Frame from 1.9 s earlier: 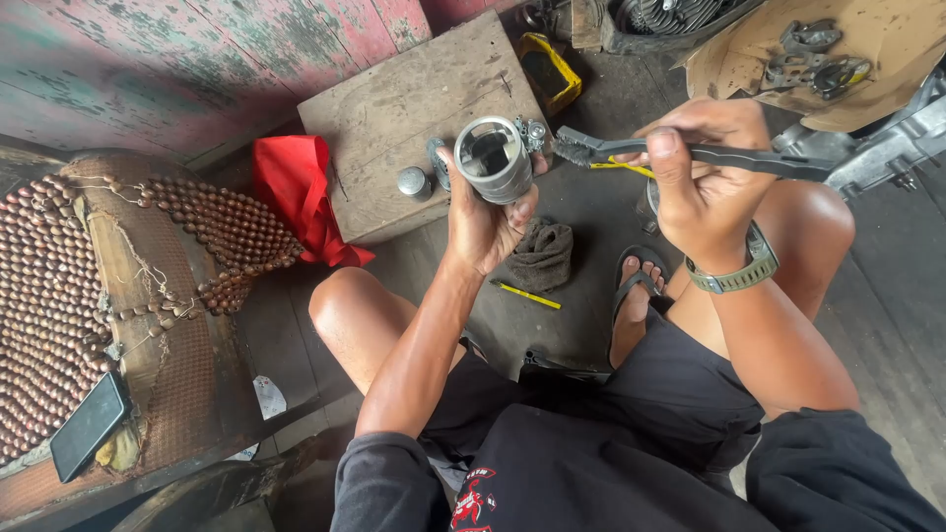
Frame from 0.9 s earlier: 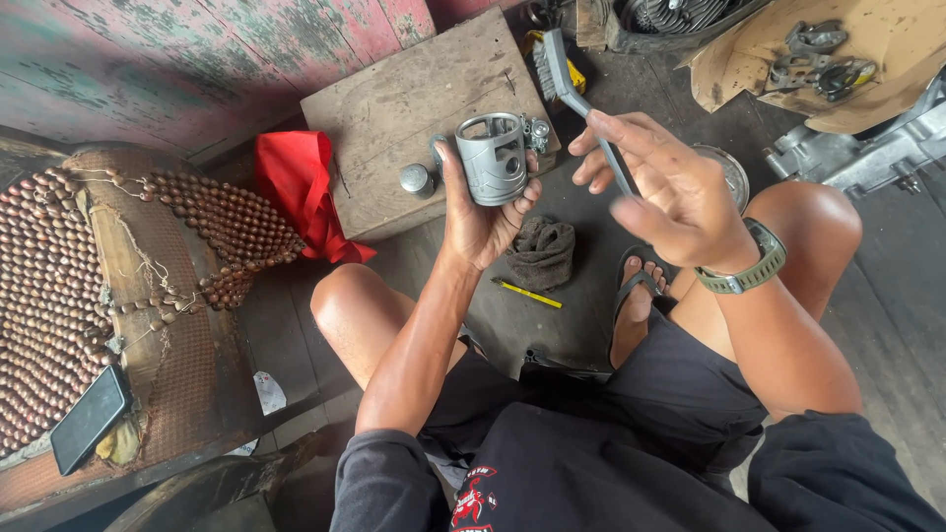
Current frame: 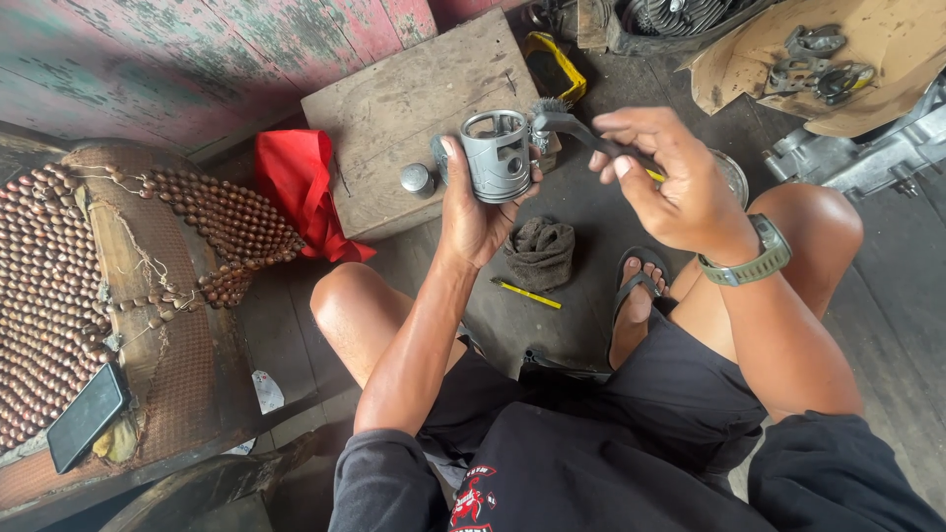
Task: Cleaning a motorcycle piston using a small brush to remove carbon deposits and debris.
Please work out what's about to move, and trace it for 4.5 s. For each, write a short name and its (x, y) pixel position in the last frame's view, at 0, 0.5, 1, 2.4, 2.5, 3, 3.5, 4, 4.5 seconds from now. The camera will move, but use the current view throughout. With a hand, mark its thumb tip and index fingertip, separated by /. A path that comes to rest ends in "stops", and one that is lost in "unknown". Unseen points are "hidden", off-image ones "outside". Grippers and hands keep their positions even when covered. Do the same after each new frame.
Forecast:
silver metal piston: (497, 155) (508, 157) (511, 159) (525, 162) (525, 163) (536, 174) (545, 179) (545, 182) (526, 166)
small dark gray wire brush: (606, 145) (578, 158) (576, 168) (645, 110) (648, 105) (602, 142) (588, 151) (576, 162) (662, 105)
left hand: (444, 140)/(522, 133) (464, 150)/(513, 132) (470, 160)/(514, 133) (532, 202)/(516, 129) (540, 207)/(514, 128) (575, 210)/(526, 137) (583, 215)/(532, 144) (582, 215)/(530, 147) (552, 200)/(507, 140)
right hand: (618, 157)/(601, 119) (591, 164)/(576, 158) (591, 170)/(573, 170) (649, 125)/(650, 114) (656, 122)/(660, 111) (618, 133)/(613, 149) (605, 143)/(599, 156) (590, 147)/(588, 160) (665, 113)/(660, 95)

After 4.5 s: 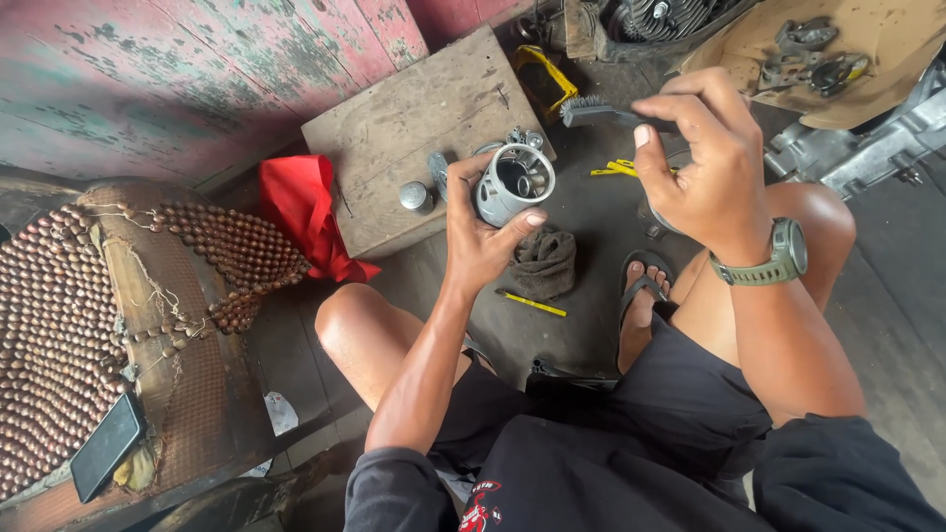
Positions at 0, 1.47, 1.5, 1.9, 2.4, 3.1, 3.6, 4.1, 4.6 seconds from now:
silver metal piston: (514, 183) (521, 178) (522, 180) (535, 190) (542, 195) (548, 201) (544, 202) (549, 203) (531, 194)
small dark gray wire brush: (643, 117) (663, 148) (651, 155) (611, 176) (632, 166) (631, 165) (621, 168) (618, 170) (724, 121)
left hand: (542, 215)/(495, 159) (553, 207)/(505, 156) (554, 208)/(506, 157) (567, 225)/(513, 164) (570, 229)/(518, 169) (572, 235)/(526, 174) (570, 237)/(525, 177) (576, 240)/(531, 181) (555, 230)/(519, 176)
right hand: (646, 124)/(641, 107) (694, 151)/(731, 137) (683, 159)/(726, 145) (592, 178)/(602, 166) (611, 171)/(622, 162) (611, 172)/(621, 161) (597, 175)/(609, 164) (587, 180)/(597, 163) (709, 120)/(743, 111)

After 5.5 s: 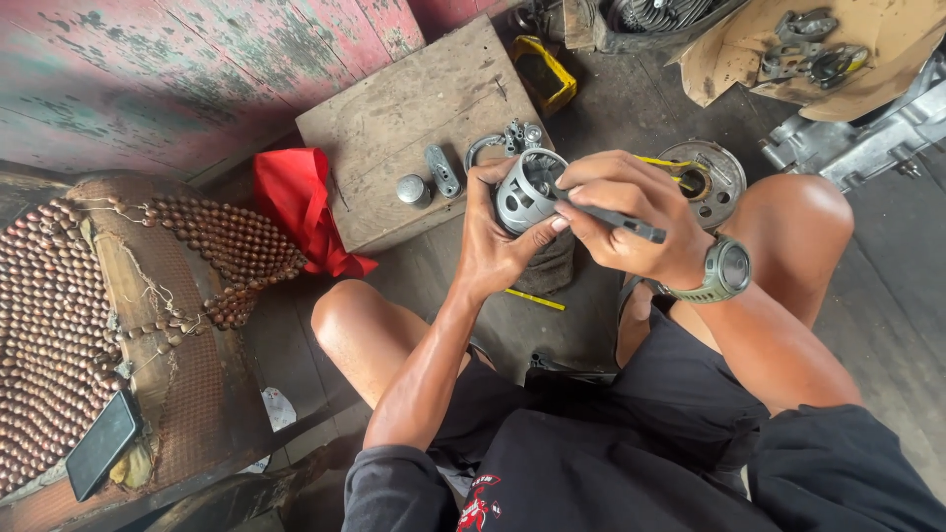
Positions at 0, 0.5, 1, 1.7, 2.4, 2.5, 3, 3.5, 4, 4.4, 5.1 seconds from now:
small dark gray wire brush: (591, 208) (606, 205) (606, 207) (609, 206) (607, 223) (619, 214) (625, 213) (630, 208) (639, 205) (709, 166) (641, 205)
left hand: (562, 221)/(514, 167) (565, 227)/(515, 172) (560, 228)/(511, 172) (561, 236)/(517, 165) (568, 237)/(516, 172) (565, 236)/(515, 173) (566, 237)/(515, 173) (563, 237)/(515, 173) (562, 236)/(513, 174) (523, 232)/(504, 169) (508, 221)/(528, 177)
right hand: (560, 208)/(573, 198) (564, 197)/(565, 189) (567, 194)/(567, 192) (565, 197)/(568, 192) (563, 206)/(564, 202) (573, 197)/(571, 192) (581, 194)/(576, 191) (583, 190)/(579, 183) (592, 188)/(592, 181) (653, 155)/(674, 142) (589, 204)/(598, 190)

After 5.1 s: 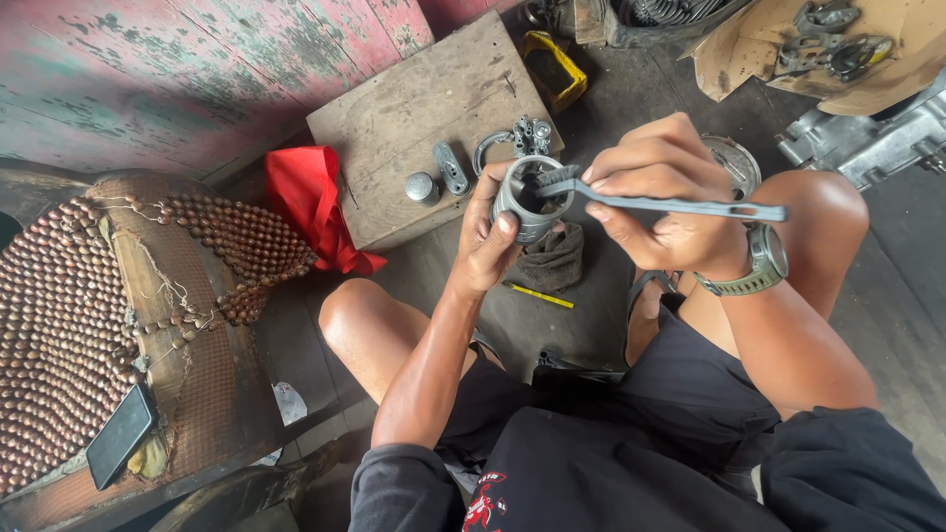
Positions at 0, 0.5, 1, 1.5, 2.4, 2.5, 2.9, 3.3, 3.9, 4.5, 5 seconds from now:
silver metal piston: (534, 197) (538, 201) (531, 202) (529, 199) (525, 195) (527, 199) (526, 202) (524, 186) (516, 183) (510, 204) (504, 209)
small dark gray wire brush: (646, 202) (627, 215) (647, 228) (609, 241) (589, 253) (593, 248) (664, 204) (683, 187) (677, 189) (686, 187) (683, 208)
left hand: (513, 219)/(533, 175) (517, 219)/(538, 181) (486, 214)/(526, 167) (476, 190)/(520, 161) (471, 181)/(508, 162) (473, 182)/(514, 162) (480, 185)/(521, 171) (542, 216)/(506, 160) (543, 215)/(497, 142) (534, 214)/(499, 165) (557, 212)/(490, 161)
right hand: (593, 202)/(603, 188) (582, 200)/(589, 194) (595, 215)/(594, 207) (566, 215)/(576, 215) (544, 227)/(572, 232) (550, 230)/(571, 234) (619, 197)/(643, 176) (646, 171)/(666, 154) (635, 174)/(662, 157) (634, 179)/(648, 163) (639, 200)/(658, 184)

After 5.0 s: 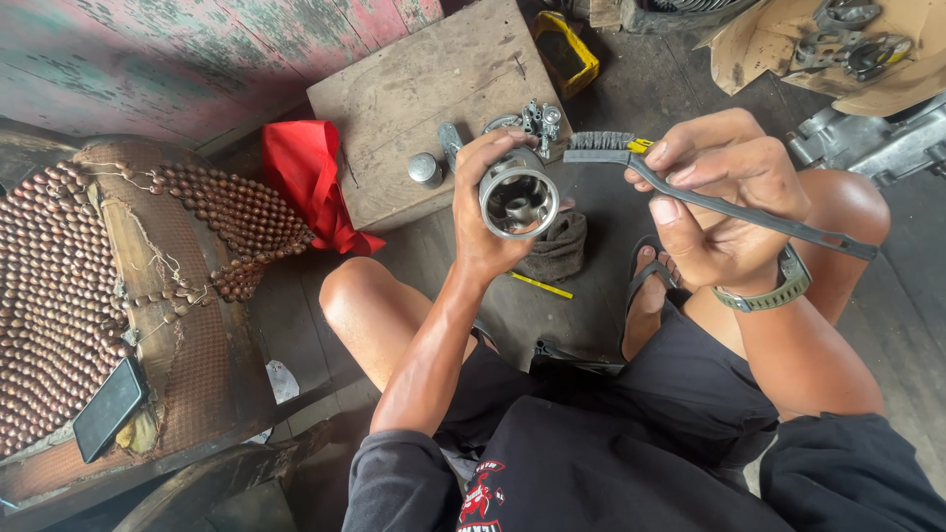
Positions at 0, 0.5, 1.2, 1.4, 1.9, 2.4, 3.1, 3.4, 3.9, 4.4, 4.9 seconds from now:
silver metal piston: (519, 195) (523, 192) (541, 183) (542, 182) (541, 178) (526, 171) (538, 177) (539, 175) (525, 168) (525, 169) (535, 169)
small dark gray wire brush: (711, 202) (711, 197) (619, 211) (607, 219) (614, 222) (701, 194) (598, 225) (594, 222) (717, 182) (663, 209) (622, 210)
left hand: (573, 201)/(509, 144) (562, 202)/(509, 153) (572, 191)/(519, 153) (569, 187)/(519, 158) (565, 181)/(516, 158) (555, 181)/(495, 150) (566, 182)/(512, 155) (568, 187)/(513, 159) (555, 185)/(496, 152) (567, 186)/(506, 144) (573, 192)/(518, 148)
right hand: (665, 192)/(687, 176) (674, 195)/(686, 170) (581, 200)/(579, 190) (573, 211)/(570, 196) (578, 208)/(575, 196) (668, 175)/(679, 164) (574, 204)/(567, 196) (563, 205)/(560, 197) (682, 168)/(698, 153) (632, 197)/(643, 187) (589, 191)/(598, 189)

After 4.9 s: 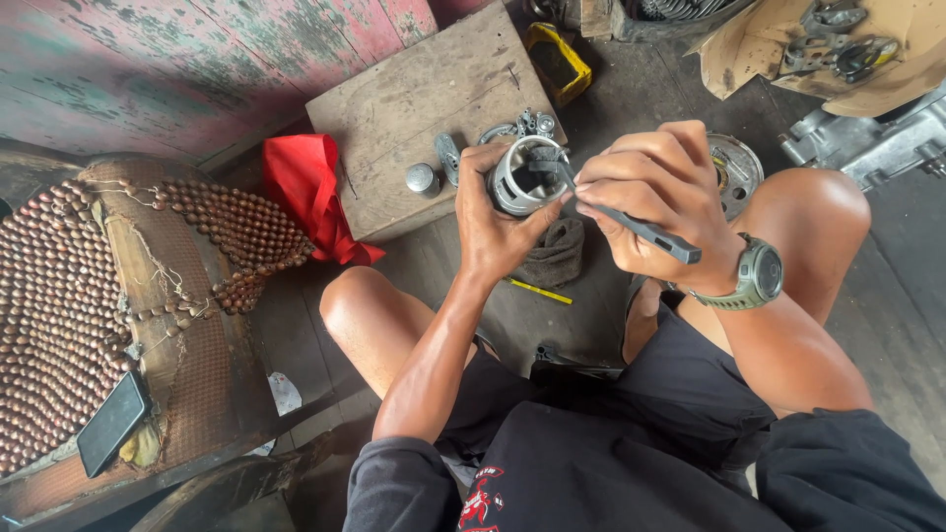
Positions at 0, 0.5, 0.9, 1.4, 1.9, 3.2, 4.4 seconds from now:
silver metal piston: (528, 176) (531, 180) (523, 185) (492, 194) (494, 200) (490, 195) (499, 180)
small dark gray wire brush: (612, 214) (590, 213) (602, 216) (661, 162) (639, 190) (675, 162) (616, 173)
left hand: (565, 197)/(510, 155) (569, 207)/(520, 155) (560, 207)/(506, 166) (534, 215)/(475, 183) (529, 228)/(487, 161) (497, 225)/(493, 170) (537, 210)/(487, 148)
right hand: (580, 196)/(588, 194) (556, 203)/(562, 199) (567, 203)/(569, 197) (633, 152)/(641, 140) (608, 184)/(624, 171) (641, 163)/(667, 143) (678, 253)/(599, 141)

